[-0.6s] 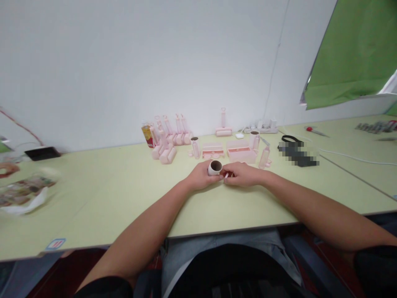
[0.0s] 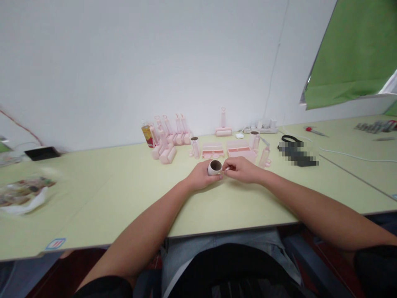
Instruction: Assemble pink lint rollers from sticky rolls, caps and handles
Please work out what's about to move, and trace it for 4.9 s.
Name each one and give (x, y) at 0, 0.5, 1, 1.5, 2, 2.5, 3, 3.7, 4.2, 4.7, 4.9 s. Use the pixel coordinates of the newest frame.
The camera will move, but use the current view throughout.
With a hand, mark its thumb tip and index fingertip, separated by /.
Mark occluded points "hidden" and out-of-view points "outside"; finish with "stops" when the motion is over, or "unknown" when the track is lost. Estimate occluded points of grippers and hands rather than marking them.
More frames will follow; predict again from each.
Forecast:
pink round end cap: (226, 169) (222, 159) (219, 164) (219, 165) (219, 164) (218, 165) (218, 165) (219, 166) (219, 164) (217, 164) (216, 162)
right hand: (227, 172)/(226, 173) (226, 163)/(228, 162) (224, 169)/(225, 167) (223, 171)/(224, 168) (222, 171)/(222, 168) (222, 172)/(222, 169) (222, 171)/(221, 169) (222, 172)/(220, 169) (224, 168)/(222, 154) (221, 179)/(216, 151) unknown

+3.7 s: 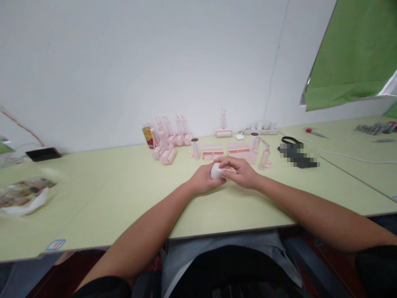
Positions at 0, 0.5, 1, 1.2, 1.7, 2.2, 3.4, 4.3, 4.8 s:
white sticky roll: (216, 172) (216, 171) (215, 170) (215, 169) (214, 165) stops
pink round end cap: (219, 167) (219, 165) (217, 165) (217, 163) (218, 158) (217, 155) hidden hidden hidden
left hand: (225, 181)/(225, 171) (225, 180)/(223, 170) (224, 179)/(222, 170) (223, 178)/(220, 168) (221, 173)/(219, 158) (219, 169)/(215, 149) (219, 169)/(217, 153) stops
right hand: (222, 174)/(221, 170) (225, 169)/(223, 155) (222, 180)/(217, 153) unknown

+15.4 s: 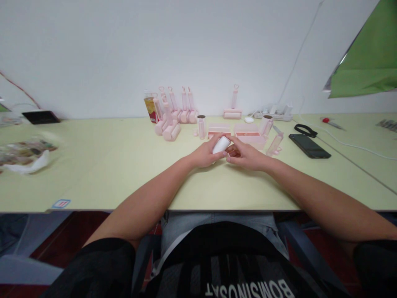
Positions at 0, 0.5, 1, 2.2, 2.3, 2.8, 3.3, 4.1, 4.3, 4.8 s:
left hand: (228, 155)/(229, 135) (228, 156)/(229, 134) (228, 156)/(229, 135) (228, 155)/(229, 134) (228, 155)/(229, 135) (228, 156)/(229, 135) (227, 156)/(228, 135) (221, 153)/(222, 131) stops
right hand: (229, 161)/(223, 137) (229, 161)/(224, 137) (229, 161)/(224, 137) (229, 161)/(224, 137) (229, 161)/(223, 137) (228, 160)/(224, 139) (232, 156)/(225, 140) (231, 160)/(226, 152) (231, 159)/(227, 153) (233, 156)/(230, 148)

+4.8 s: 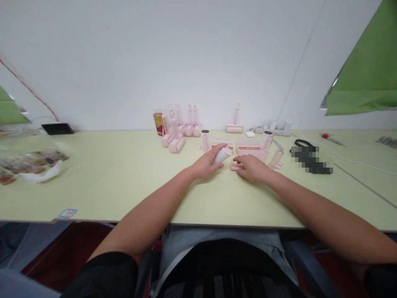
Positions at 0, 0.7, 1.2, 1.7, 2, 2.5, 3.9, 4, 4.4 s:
white sticky roll: (222, 156) (219, 158) (219, 158) (221, 158) (224, 159) (226, 160) (225, 160) (225, 160) (214, 152)
pink lint roller handle frame: (236, 166) (234, 169) (237, 161) (240, 158) (243, 164) (235, 164) (233, 167) (233, 167) (226, 153)
left hand: (223, 166)/(228, 145) (223, 167)/(224, 147) (221, 168)/(225, 150) (225, 168)/(227, 147) (229, 171)/(231, 147) (231, 171)/(234, 148) (230, 170)/(233, 147) (230, 168)/(232, 148) (220, 152)/(213, 138)
right hand: (237, 169)/(233, 161) (232, 173)/(228, 160) (235, 164)/(228, 157) (238, 164)/(235, 152) (240, 159)/(239, 149) (236, 156)/(232, 148) (233, 157)/(233, 146) (232, 159)/(232, 146) (224, 172)/(227, 147)

